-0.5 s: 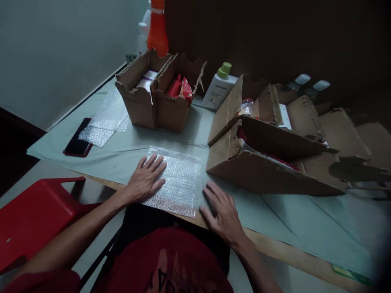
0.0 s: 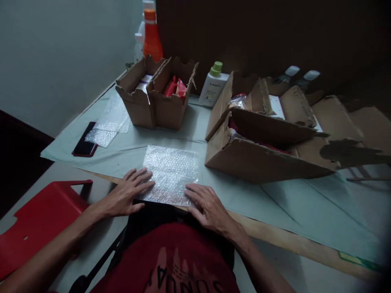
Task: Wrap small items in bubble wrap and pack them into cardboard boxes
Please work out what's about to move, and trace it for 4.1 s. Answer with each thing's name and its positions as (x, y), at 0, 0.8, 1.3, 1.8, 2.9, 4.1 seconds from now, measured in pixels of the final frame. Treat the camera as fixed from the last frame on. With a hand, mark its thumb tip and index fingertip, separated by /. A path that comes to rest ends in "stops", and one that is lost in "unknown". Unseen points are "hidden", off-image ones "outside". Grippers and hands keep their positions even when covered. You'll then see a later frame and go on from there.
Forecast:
wide bubble wrap sheet: (169, 175) (171, 170) (168, 169) (172, 173) (177, 174) (182, 184)
left hand: (143, 202)/(155, 182) (147, 165)/(146, 170) (148, 161)/(143, 157) (158, 151)/(159, 144) (169, 187)/(172, 177) (172, 181)/(175, 174)
right hand: (190, 205)/(183, 194) (191, 177)/(190, 167) (191, 167)/(190, 156) (188, 184)/(189, 168) (188, 188)/(186, 171) (191, 183)/(187, 178)

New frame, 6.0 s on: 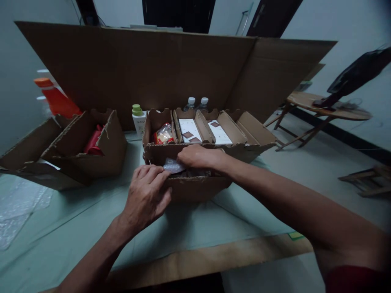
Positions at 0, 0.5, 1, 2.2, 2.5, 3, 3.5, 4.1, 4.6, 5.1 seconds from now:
wide bubble wrap sheet: hidden (177, 162) (114, 203) (98, 186) (118, 157) (123, 137) stops
cardboard box with red-and-white packets: (189, 177) (189, 177) (124, 219) (106, 186) (125, 159) (128, 141) stops
cardboard box with red snack bags: (92, 148) (92, 148) (92, 148) (92, 148) (92, 148) (92, 148) (88, 145) (85, 204) (114, 204) (170, 177)

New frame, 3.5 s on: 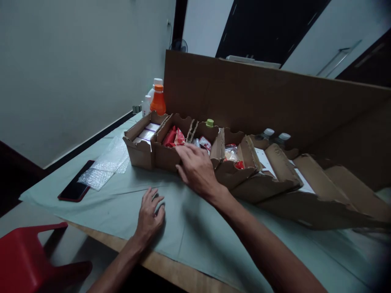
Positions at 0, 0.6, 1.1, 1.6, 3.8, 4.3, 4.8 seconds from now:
cardboard box with red snack bags: (172, 144) (167, 195) (181, 205) (235, 204) (243, 206) stops
bubble wrap strip: (103, 169) (103, 169) (103, 169) (103, 169) (113, 156) (112, 157) (144, 204)
left hand: (160, 205)/(164, 199) (122, 192)/(121, 183) unknown
right hand: (178, 164)/(172, 151) (181, 223)/(175, 236) (209, 267)/(219, 227) (252, 233)/(250, 231) unknown

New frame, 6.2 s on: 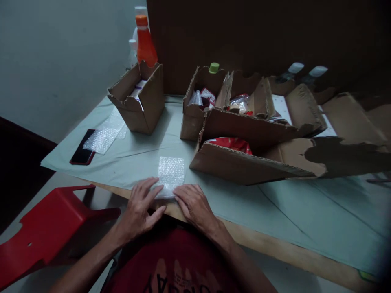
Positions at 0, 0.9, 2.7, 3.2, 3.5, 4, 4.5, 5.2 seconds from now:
cardboard box with red snack bags: (247, 153) (247, 153) (240, 153) (248, 154) (250, 166) (262, 185) (151, 162) (148, 138)
bubble wrap strip: (170, 178) (168, 185) hidden (267, 159) (265, 171) (278, 184) (173, 139) (159, 120)
left hand: (160, 200)/(163, 186) (160, 185)/(160, 175) (197, 170)/(195, 161) (201, 165)/(194, 145) (205, 181)/(199, 169) (211, 192)/(199, 166) (148, 193)/(130, 175) (156, 188)/(140, 167)
right hand: (176, 196)/(170, 194) (177, 192)/(174, 181) (258, 154)/(257, 158) (312, 192)/(311, 179) (261, 191)/(257, 196) (270, 204)/(272, 206) (184, 152)/(183, 134) (172, 148)/(173, 132)

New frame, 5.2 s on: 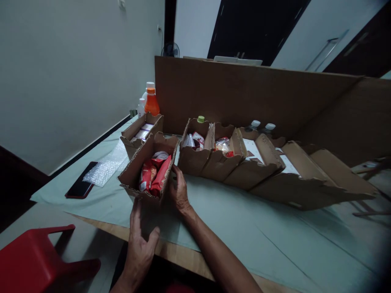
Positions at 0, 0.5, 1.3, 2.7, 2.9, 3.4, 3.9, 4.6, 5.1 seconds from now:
cardboard box with red snack bags: (153, 173) (170, 148) (173, 142) stops
cardboard box with white-and-purple packs: (142, 134) (142, 134) (142, 134) (171, 210) (190, 205) (218, 180) stops
bubble wrap strip: (161, 156) (174, 136) (175, 132) stops
bubble wrap strip: (106, 168) (106, 168) (106, 168) (106, 168) (106, 168) (106, 168) (108, 164) (130, 174) (187, 219)
left hand: (154, 222)/(140, 199) (176, 179)/(164, 162) (171, 176)/(160, 160) unknown
right hand: (170, 181)/(170, 166) (175, 183)/(177, 173) (175, 184)/(174, 176) (205, 243)/(208, 203) (208, 227)/(213, 201) (231, 214)/(233, 201) (227, 212)/(231, 202) (223, 232)/(222, 218) (223, 226)/(221, 214)

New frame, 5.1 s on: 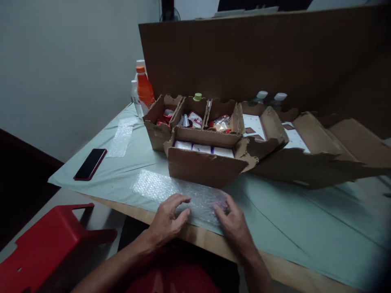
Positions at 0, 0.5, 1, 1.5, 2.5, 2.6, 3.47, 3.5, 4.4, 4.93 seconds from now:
bubble wrap strip: (180, 196) (194, 200) (199, 200) (199, 205) (184, 199) (181, 200) (185, 203) (185, 203) (182, 203) (192, 221)
left hand: (187, 210)/(192, 201) (178, 201)/(186, 197) (166, 196)/(173, 193) (183, 208)/(190, 203) (178, 191)/(181, 182) (178, 191)/(181, 183) (176, 195)/(175, 188) (176, 194)/(175, 188) (170, 199)/(175, 188) (185, 204)/(188, 206)
right hand: (214, 202)/(213, 191) (203, 205)/(196, 196) (249, 211)/(246, 203) (239, 204)/(239, 202) (199, 203)/(196, 197) (198, 202)/(195, 197) (212, 206)/(211, 209) (210, 205)/(211, 208) (202, 197)/(203, 192) (209, 213)/(209, 198)

